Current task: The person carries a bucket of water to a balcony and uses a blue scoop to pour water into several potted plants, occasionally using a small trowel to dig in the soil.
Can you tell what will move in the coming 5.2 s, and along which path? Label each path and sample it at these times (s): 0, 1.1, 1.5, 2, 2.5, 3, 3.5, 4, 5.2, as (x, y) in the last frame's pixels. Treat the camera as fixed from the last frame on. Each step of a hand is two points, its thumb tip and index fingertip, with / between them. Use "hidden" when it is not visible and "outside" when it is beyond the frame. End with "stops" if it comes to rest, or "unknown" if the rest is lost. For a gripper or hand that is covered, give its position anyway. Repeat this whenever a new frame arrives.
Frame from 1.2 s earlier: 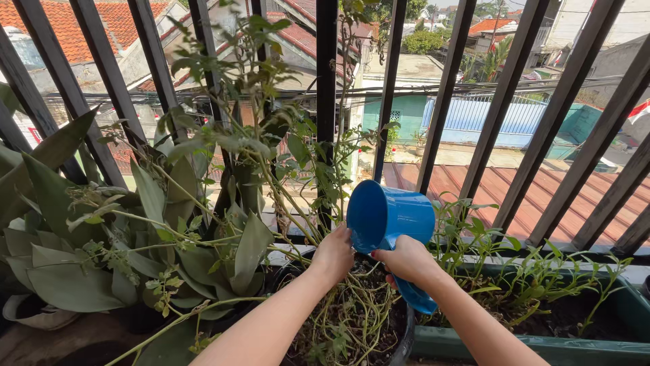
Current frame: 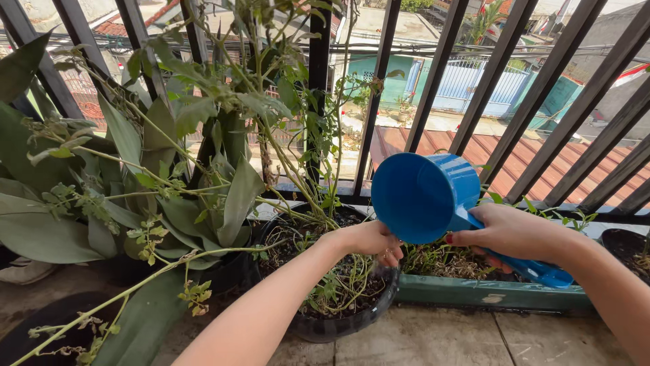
blue plastic water scoop: (429, 199) (364, 231) (333, 215) (321, 205) (363, 189) outside outside outside (408, 136)
left hand: (399, 239)/(399, 248) (329, 286)/(323, 302) (306, 274)/(309, 288) (293, 262)/(290, 274) (343, 239)/(342, 244) (478, 246)/(472, 246) outside outside (197, 187)/(220, 189)
right hand: (443, 238)/(475, 249) (379, 275)/(424, 281) (342, 266)/(396, 283) (330, 260)/(376, 275) (386, 258)/(414, 247) outside outside outside (481, 130)/(484, 152)

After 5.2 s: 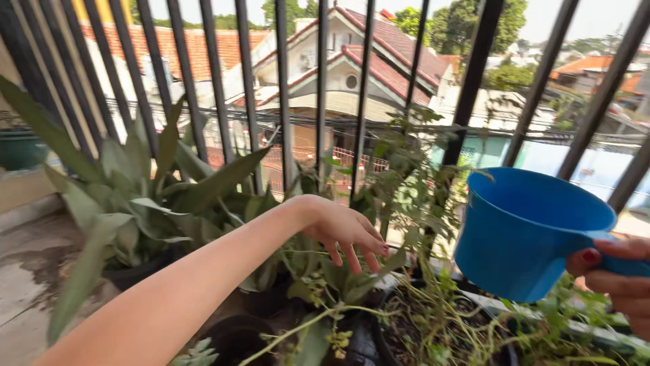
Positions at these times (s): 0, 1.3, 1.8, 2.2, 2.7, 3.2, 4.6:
blue plastic water scoop: (530, 234) (408, 142) (393, 138) (329, 97) (293, 126) (291, 145) (204, 141)
left hand: (382, 247)/(381, 250) (363, 187)/(359, 189) (357, 185)/(356, 189) (302, 136)/(307, 139) (278, 189)/(279, 190) (270, 197)/(272, 201) (197, 205)/(194, 208)
right hand: (602, 239)/(605, 258) (401, 158)/(416, 169) (390, 147)/(407, 160) (327, 98)/(342, 111) (282, 142)/(295, 151) (279, 160)/(290, 169) (188, 172)/(208, 173)

